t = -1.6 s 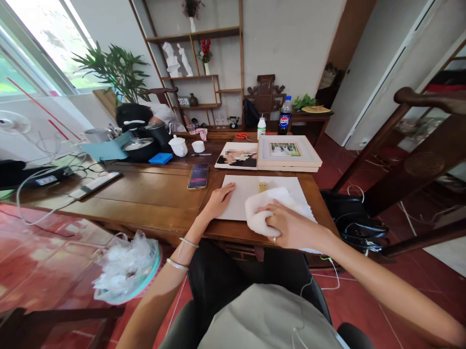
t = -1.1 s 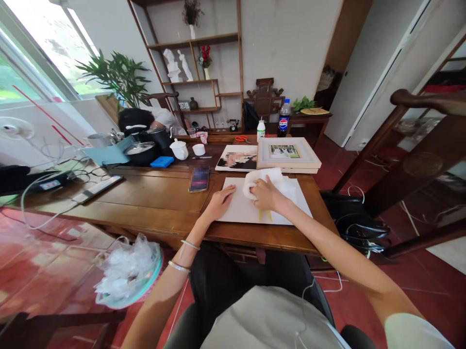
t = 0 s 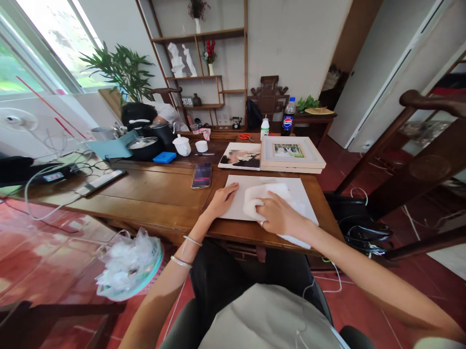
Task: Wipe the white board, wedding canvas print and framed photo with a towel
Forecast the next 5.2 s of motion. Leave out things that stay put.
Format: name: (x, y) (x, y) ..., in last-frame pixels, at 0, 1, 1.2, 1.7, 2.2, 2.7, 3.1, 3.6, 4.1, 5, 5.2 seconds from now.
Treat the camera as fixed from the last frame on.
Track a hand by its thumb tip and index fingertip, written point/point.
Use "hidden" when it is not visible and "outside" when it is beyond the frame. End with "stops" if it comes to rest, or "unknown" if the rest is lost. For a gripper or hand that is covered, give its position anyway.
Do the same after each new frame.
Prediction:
white towel: (267, 200) (259, 183) (247, 181) (291, 182) (304, 206) (296, 187) (300, 205) (292, 182) (297, 201) (300, 207) (291, 185)
right hand: (261, 223)/(257, 221) (242, 182)/(244, 182) (230, 177)/(233, 176) (278, 181)/(284, 184) (295, 214)/(304, 210) (290, 198)/(293, 196) (298, 219)/(300, 215) (290, 197)/(283, 196) (308, 219)/(297, 222) (304, 225)/(292, 223) (281, 195)/(273, 192)

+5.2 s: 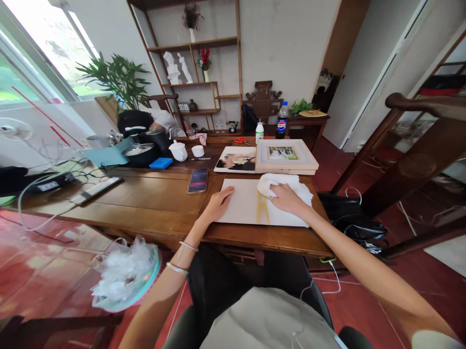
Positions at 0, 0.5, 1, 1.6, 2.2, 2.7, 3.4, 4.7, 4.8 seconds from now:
white towel: (284, 187) (280, 212) (264, 185) (262, 192) (259, 206) (254, 196) (240, 182) (285, 184) (284, 182)
right hand: (275, 197)/(267, 195) (285, 239)/(268, 238) (254, 199)/(248, 195) (256, 210)/(250, 205) (252, 231)/(245, 225) (239, 212)/(234, 205) (230, 181)/(227, 179) (281, 187)/(280, 189) (279, 186)/(278, 187)

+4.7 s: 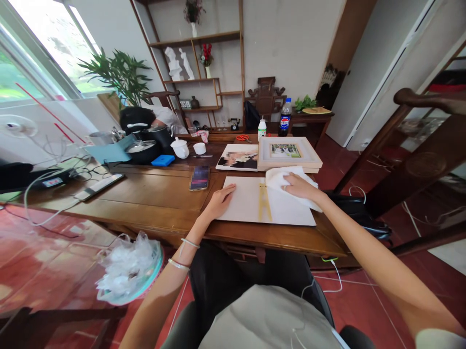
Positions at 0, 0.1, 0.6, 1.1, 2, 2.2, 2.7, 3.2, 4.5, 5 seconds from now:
white towel: (288, 182) (286, 180) (295, 214) (288, 182) (286, 182) (280, 186) (274, 190) (266, 204) (258, 184) (253, 202)
right hand: (283, 186)/(282, 187) (281, 184)/(280, 185) (310, 234)/(306, 237) (273, 190)/(273, 189) (272, 190)/(272, 188) (272, 201)/(265, 197) (271, 211)/(260, 208) (267, 234)/(257, 229) (246, 197)/(241, 189) (243, 229)/(237, 220)

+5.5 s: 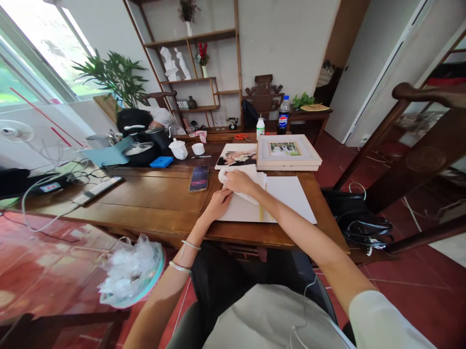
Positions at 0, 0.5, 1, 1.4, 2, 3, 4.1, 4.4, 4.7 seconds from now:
white towel: (243, 180) (276, 181) (294, 200) (291, 182) (296, 202) (294, 200) (293, 194) (277, 182) (281, 207)
right hand: (229, 181)/(227, 180) (262, 177)/(262, 179) (296, 217)/(294, 217) (289, 194)/(286, 194) (303, 221)/(296, 223) (294, 210)/(290, 210) (287, 194)/(287, 194) (272, 192)/(266, 191) (289, 227)/(277, 228)

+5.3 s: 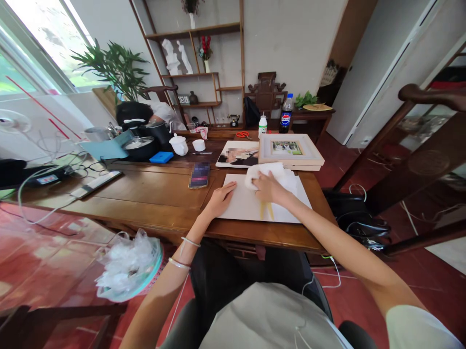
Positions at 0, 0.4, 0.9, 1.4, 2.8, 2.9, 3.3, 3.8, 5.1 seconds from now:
white towel: (269, 178) (264, 205) (255, 191) (266, 193) (303, 211) (300, 200) (293, 184) (300, 196) (273, 181)
right hand: (259, 191)/(253, 188) (265, 228)/(258, 225) (242, 208)/(235, 202) (259, 207)/(254, 204) (304, 217)/(300, 217) (297, 205)/(296, 205) (289, 197)/(287, 197) (298, 204)/(299, 205) (263, 196)/(257, 195)

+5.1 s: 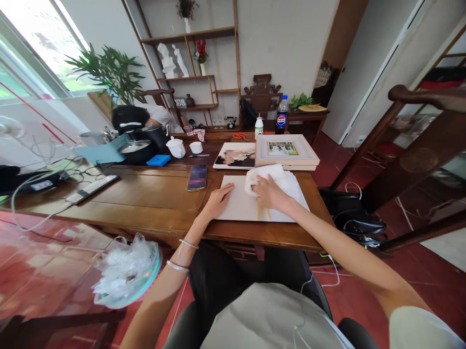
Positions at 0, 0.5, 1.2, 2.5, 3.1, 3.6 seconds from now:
white towel: (269, 181) (259, 190) (257, 185) (278, 185) (289, 184) (287, 193)
left hand: (231, 194)/(237, 187) (231, 193)/(237, 186) (230, 193)/(237, 187) (218, 191)/(221, 187) (213, 181)/(216, 184) (214, 179)/(216, 179)
right hand: (260, 196)/(254, 195) (250, 207)/(244, 203) (249, 194)/(245, 192) (266, 188)/(262, 185) (303, 209)/(294, 213) (277, 218)/(280, 222)

